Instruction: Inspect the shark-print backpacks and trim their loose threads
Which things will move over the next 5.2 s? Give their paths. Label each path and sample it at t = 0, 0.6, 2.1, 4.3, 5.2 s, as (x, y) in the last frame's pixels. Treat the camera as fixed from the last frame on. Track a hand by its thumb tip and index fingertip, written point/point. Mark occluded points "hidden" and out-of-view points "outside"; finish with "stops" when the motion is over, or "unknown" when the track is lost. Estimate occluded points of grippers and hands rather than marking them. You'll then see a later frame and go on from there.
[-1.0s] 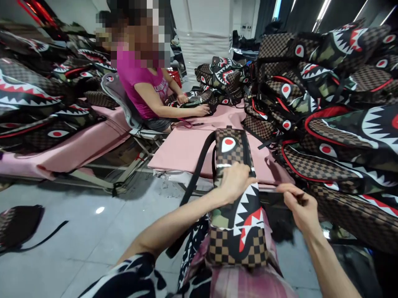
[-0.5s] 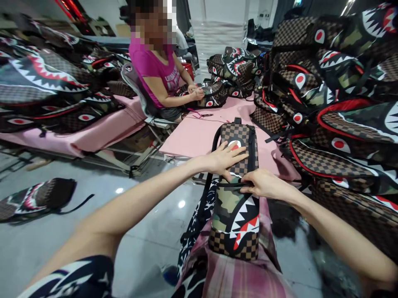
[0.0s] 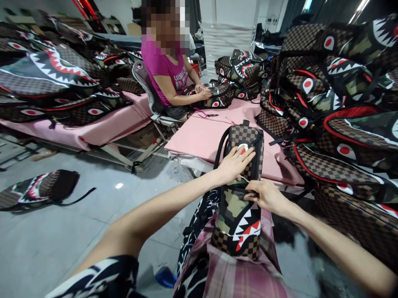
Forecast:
checkered and camo shark-print backpack: (239, 194) (247, 173) (269, 176) (247, 189) (252, 184)
left hand: (242, 173)/(255, 156) (237, 207)/(232, 226) (249, 235)/(240, 240) unknown
right hand: (243, 196)/(246, 196) (245, 228)/(241, 231) (272, 247)/(264, 239) (266, 215)/(268, 200) (249, 189)/(252, 188)

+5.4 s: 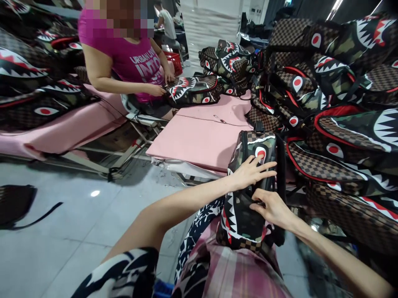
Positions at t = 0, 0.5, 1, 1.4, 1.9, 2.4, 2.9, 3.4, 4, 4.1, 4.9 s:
checkered and camo shark-print backpack: (252, 192) (257, 187) (266, 187) (264, 184) (262, 184) stops
left hand: (256, 177)/(276, 172) (248, 198)/(249, 217) (257, 216)/(251, 213) (260, 209)/(254, 216) (256, 209)/(252, 218) (257, 210)/(259, 216) (256, 207)/(257, 214) (257, 208)/(259, 214) (257, 208)/(259, 213) (257, 208)/(258, 215) (255, 207)/(256, 214)
right hand: (251, 205)/(252, 205) (258, 215)/(257, 223) (274, 225)/(263, 218) (267, 210)/(260, 210) (266, 205)/(264, 207) (272, 213)/(266, 202) (270, 211)/(266, 203) (269, 214)/(265, 208) (271, 209)/(266, 201) (268, 206)/(266, 198) (266, 206)/(267, 213)

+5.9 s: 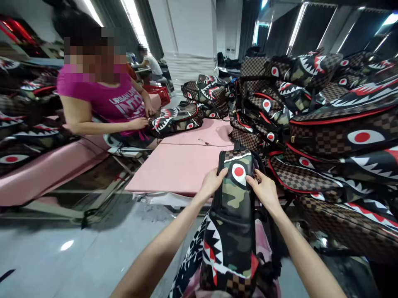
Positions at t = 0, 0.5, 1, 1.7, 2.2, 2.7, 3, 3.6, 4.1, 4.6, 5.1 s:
checkered and camo shark-print backpack: (235, 219) (251, 172) (246, 166) (222, 163) (216, 167) (224, 173) (222, 172) (214, 196) (241, 198) (254, 234) (240, 227)
small black thread snips: (257, 177) (293, 217) (269, 184) (281, 121) (267, 175) (293, 157) (289, 159) (280, 164) (296, 165) (298, 195) (302, 261)
left hand: (226, 169)/(226, 175) (217, 192)/(213, 208) (235, 189)/(236, 182) (180, 144)/(184, 141) (180, 147)/(169, 121) (181, 158)/(167, 130) (186, 158)/(171, 131) (162, 200)/(147, 172) (207, 220)/(182, 187) (254, 263)/(223, 226) (246, 236)/(219, 207)
right hand: (248, 179)/(252, 172) (267, 205)/(275, 187) (265, 172)/(260, 156) (280, 124)/(275, 121) (254, 170)/(254, 154) (277, 151)/(270, 151) (265, 128)/(260, 128) (265, 163)/(261, 160) (281, 164)/(276, 161) (288, 266)/(299, 247) (287, 241)/(290, 241)

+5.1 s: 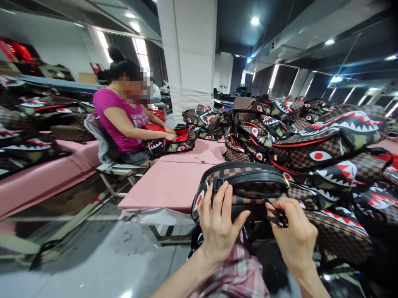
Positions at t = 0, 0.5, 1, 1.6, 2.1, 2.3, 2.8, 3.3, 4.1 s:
checkered and camo shark-print backpack: (243, 203) (237, 185) (233, 182) (234, 177) (235, 176) (237, 180) (237, 178) (239, 179) (247, 190)
small black thread snips: (278, 217) (277, 181) (285, 159) (258, 141) (251, 138) (252, 137) (256, 135) (259, 138) (247, 148)
left hand: (246, 211)/(232, 187) (245, 184)/(243, 167) (253, 184)/(251, 166) (255, 178)/(244, 152) (221, 139)/(219, 147) (231, 145)/(226, 147) (231, 142)/(227, 146) (233, 144)/(230, 148) (248, 208)/(242, 196)
right hand: (269, 207)/(272, 209) (274, 178)/(275, 178) (268, 155)/(265, 156) (249, 145)/(246, 142) (243, 142)/(245, 150) (242, 142)/(247, 148) (248, 144)/(253, 148) (250, 147)/(255, 150) (238, 152)/(242, 157)

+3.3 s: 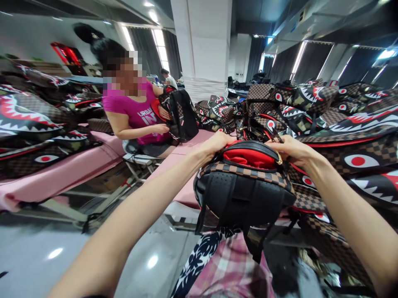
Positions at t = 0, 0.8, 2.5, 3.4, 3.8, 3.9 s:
checkered and camo shark-print backpack: (245, 189) (253, 208) (243, 186) (234, 226) (229, 212) (229, 211)
small black thread snips: (275, 137) (257, 149) (287, 171) (254, 197) (246, 204) (245, 203)
left hand: (241, 144)/(236, 148) (253, 237)/(246, 214) (221, 173)/(228, 187) (226, 157)/(231, 158) (219, 197)/(225, 200) (219, 197)/(226, 199)
right hand: (261, 149)/(269, 152) (245, 154)/(251, 160) (271, 174)/(265, 167) (255, 160)/(253, 164) (238, 202)/(241, 209) (239, 202)/(242, 209)

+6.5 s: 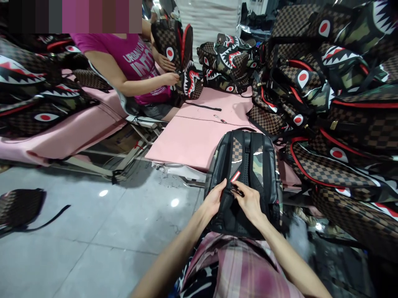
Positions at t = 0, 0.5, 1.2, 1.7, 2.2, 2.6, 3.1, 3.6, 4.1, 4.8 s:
small black thread snips: (238, 191) (245, 184) (243, 186) (239, 184) (243, 183) (237, 183) (242, 183) (242, 164) (237, 165) hidden
left hand: (227, 180)/(234, 185) (228, 179)/(233, 182) (228, 178)/(233, 182) (231, 178)/(234, 182) (229, 178)/(233, 182) (231, 179)/(233, 183) (228, 178)/(232, 181) (224, 177)/(224, 181) (223, 176)/(225, 181) (222, 188)/(224, 190)
right hand: (236, 191)/(233, 183) (244, 188)/(246, 182) (243, 189)/(243, 185) (241, 188)/(241, 183) (247, 186)/(245, 182) (241, 187)/(239, 182) (240, 182)/(241, 174) (237, 168)/(235, 165) (233, 172)/(230, 168) (269, 167)/(269, 160)

